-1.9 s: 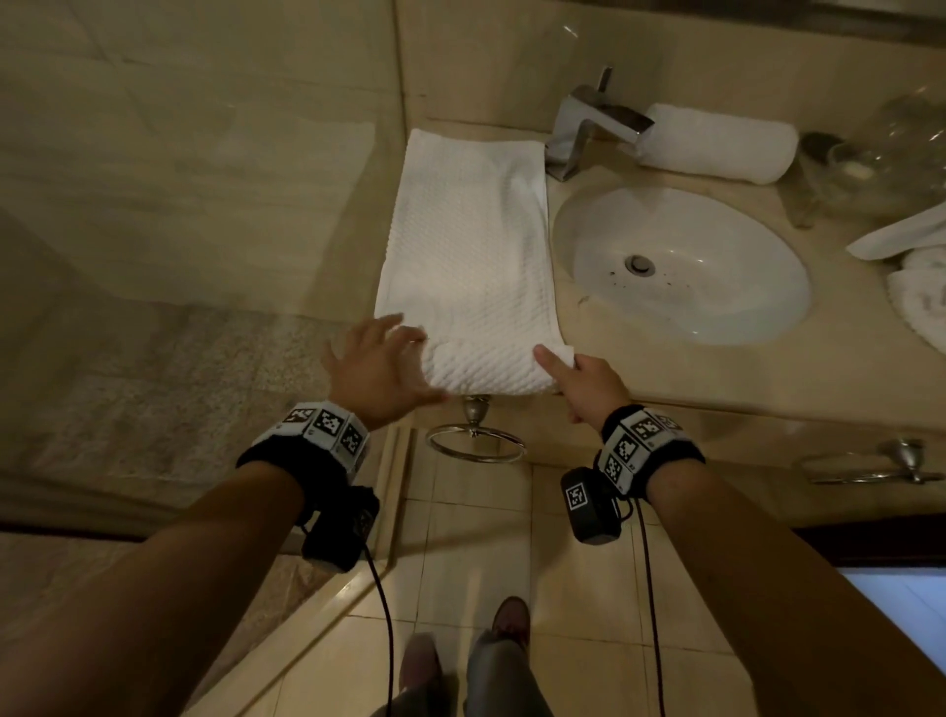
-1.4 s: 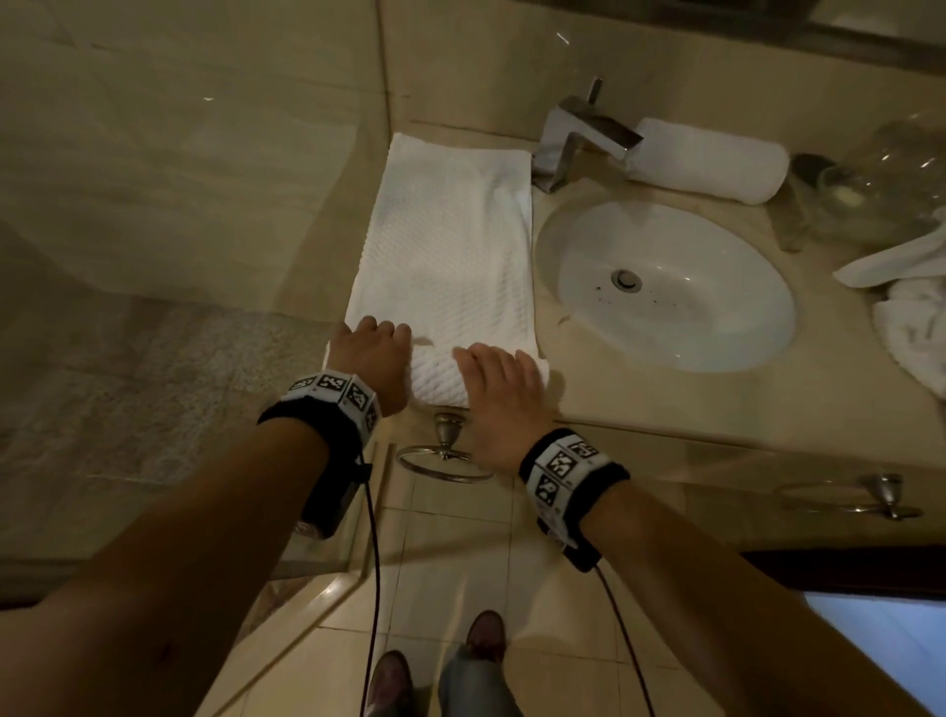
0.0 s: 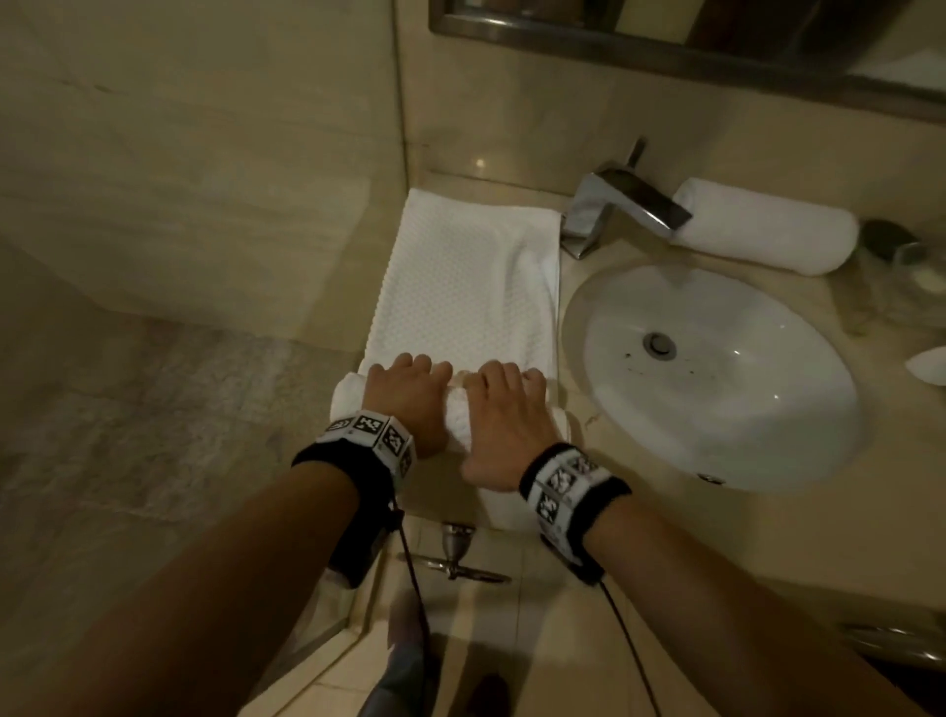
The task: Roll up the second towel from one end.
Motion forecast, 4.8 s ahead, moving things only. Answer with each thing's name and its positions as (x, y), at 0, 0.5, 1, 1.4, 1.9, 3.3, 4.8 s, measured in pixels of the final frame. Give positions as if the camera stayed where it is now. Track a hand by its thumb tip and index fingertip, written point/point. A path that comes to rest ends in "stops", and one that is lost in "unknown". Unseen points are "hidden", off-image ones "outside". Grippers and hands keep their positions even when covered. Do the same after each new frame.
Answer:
white waffle-textured hand towel: (466, 318) (466, 297) (474, 284) (473, 282) (475, 288) (473, 294) (442, 301)
left hand: (448, 423)/(446, 375) (448, 407)/(460, 349) (455, 378)/(461, 347) (480, 388)/(467, 334) (451, 371)/(463, 324) (463, 347)/(462, 296) (416, 260)/(382, 263)
right hand: (471, 464)/(468, 389) (465, 385)/(466, 376) (479, 395)/(468, 335) (477, 388)/(477, 331) (472, 354)/(482, 335) (500, 369)/(485, 291) (500, 308)/(488, 295)

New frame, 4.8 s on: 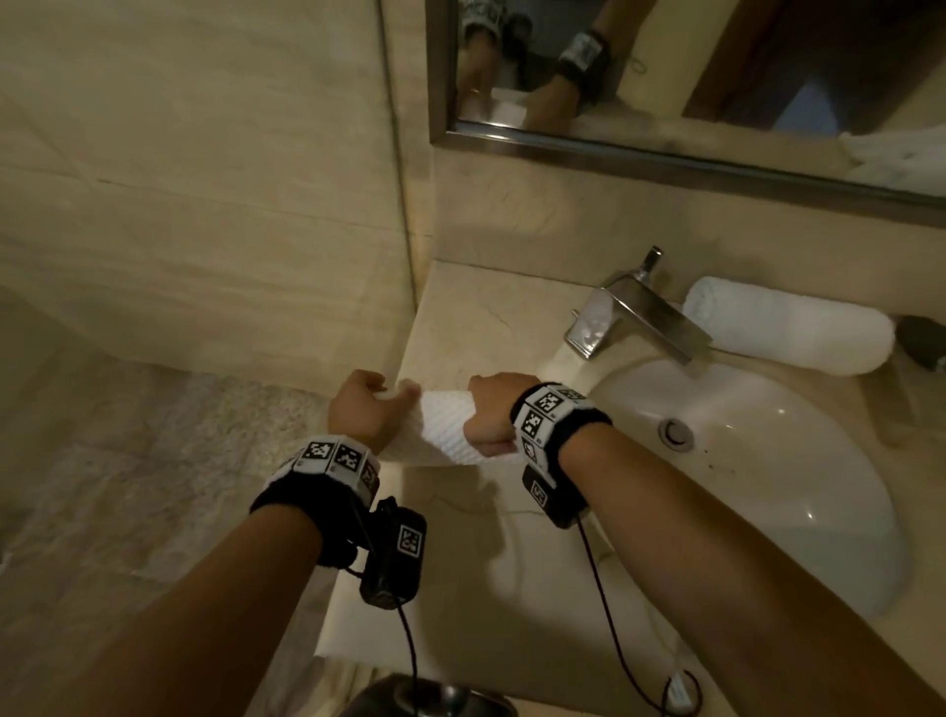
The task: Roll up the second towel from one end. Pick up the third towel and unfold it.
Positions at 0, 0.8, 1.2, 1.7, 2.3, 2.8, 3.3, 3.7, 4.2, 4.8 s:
white waffle-textured hand towel: (440, 426) (476, 419) (479, 420) (685, 426) (915, 474) (916, 473) (908, 481) outside (943, 502) outside
left hand: (414, 382)/(380, 378) (417, 382)/(408, 411) (433, 381)/(417, 404) (652, 381)/(645, 396) (936, 431)/(893, 447) (905, 431)/(841, 434) (906, 446)/(823, 434) outside/(908, 449) outside/(893, 429) outside
right hand: (502, 445)/(490, 415) (521, 375)/(537, 407) (529, 388)/(532, 410) (758, 413)/(738, 428) outside outside outside outside outside outside

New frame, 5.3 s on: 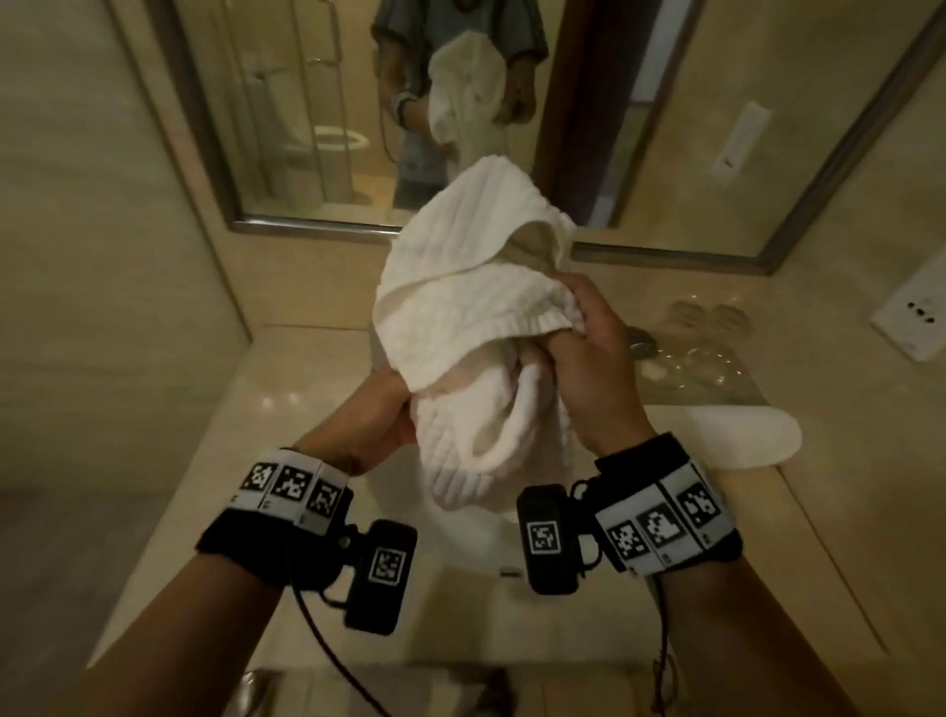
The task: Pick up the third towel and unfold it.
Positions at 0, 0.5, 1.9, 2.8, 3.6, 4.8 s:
large white ribbed towel: (476, 333) (122, 570) outside outside (279, 579) (257, 571)
left hand: (464, 360)/(472, 348) (12, 589)/(67, 525) outside outside (209, 494)/(237, 451) (165, 459)/(165, 436)
right hand: (528, 309)/(521, 279) (170, 529)/(102, 504) outside (306, 578)/(314, 572) (370, 452)/(350, 433) (355, 484)/(361, 485)

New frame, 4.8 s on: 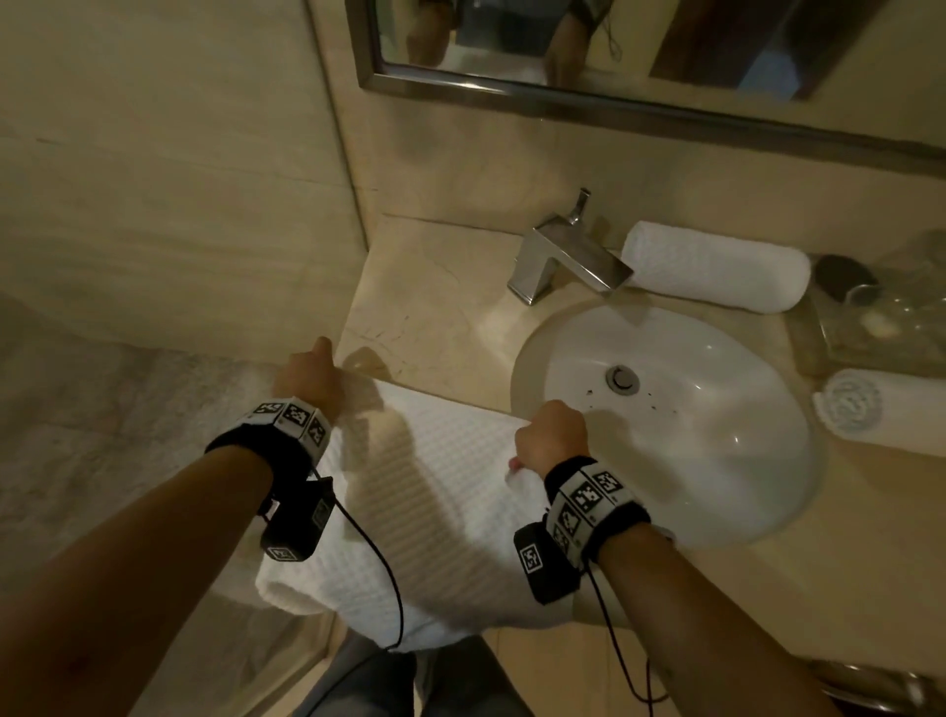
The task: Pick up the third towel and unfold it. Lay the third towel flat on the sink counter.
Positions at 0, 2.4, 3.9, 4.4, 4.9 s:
large white ribbed towel: (421, 510) (443, 384) (430, 418) (430, 444) (428, 454)
left hand: (327, 386)/(324, 360) (462, 290)/(441, 261) (449, 346)/(438, 302) (409, 441)/(419, 385) (425, 492)/(417, 436)
right hand: (525, 439)/(533, 442) (457, 285)/(461, 261) (442, 361)/(464, 276) (435, 407)/(434, 371) (427, 488)/(448, 425)

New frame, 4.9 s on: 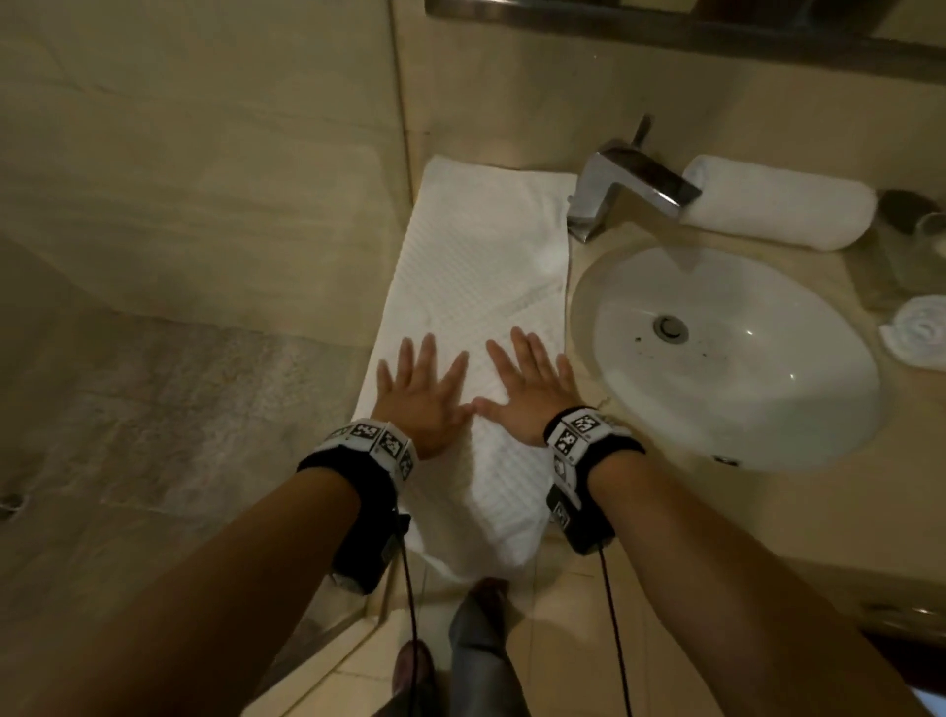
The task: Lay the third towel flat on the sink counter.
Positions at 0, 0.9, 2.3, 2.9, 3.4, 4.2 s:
large white ribbed towel: (473, 370) (475, 328) (470, 271) (471, 262) (458, 265) (468, 259)
left hand: (474, 402)/(462, 351) (459, 280)/(438, 298) (426, 173)/(423, 149) (429, 184)/(417, 158) (431, 136)/(422, 134) (504, 126)/(504, 137)
right hand: (475, 400)/(492, 342) (500, 244)/(507, 239) (462, 189)/(465, 154) (446, 196)/(439, 171) (443, 192)/(441, 170) (519, 172)/(510, 167)

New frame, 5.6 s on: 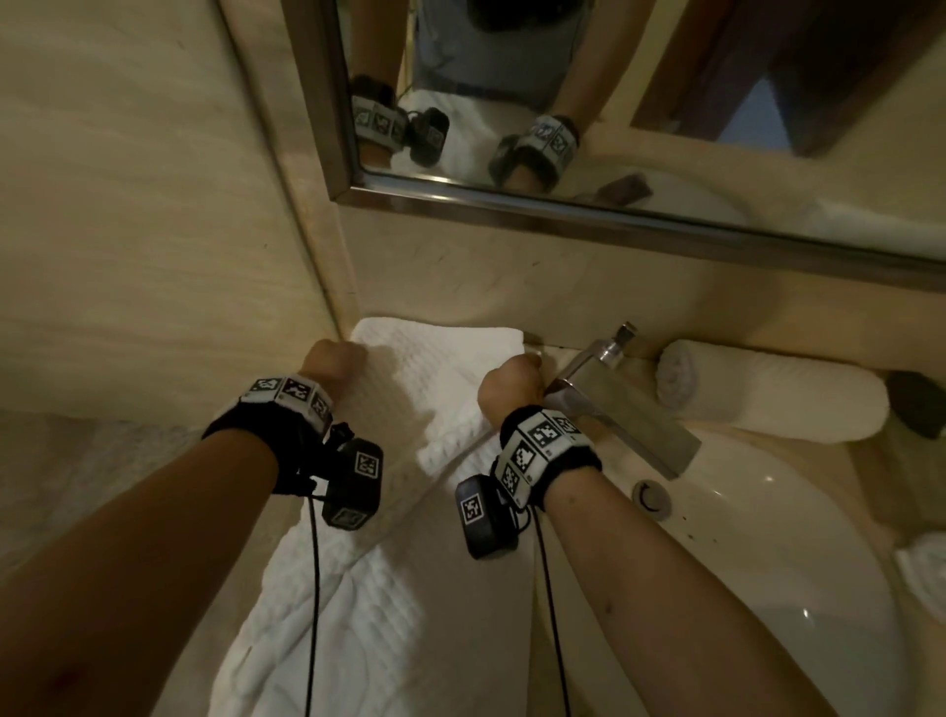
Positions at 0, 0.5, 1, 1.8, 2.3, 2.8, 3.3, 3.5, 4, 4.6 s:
large white ribbed towel: hidden (413, 514) (417, 496) (395, 577) (398, 618) (400, 641) (385, 658) (392, 669) (380, 689) (401, 660)

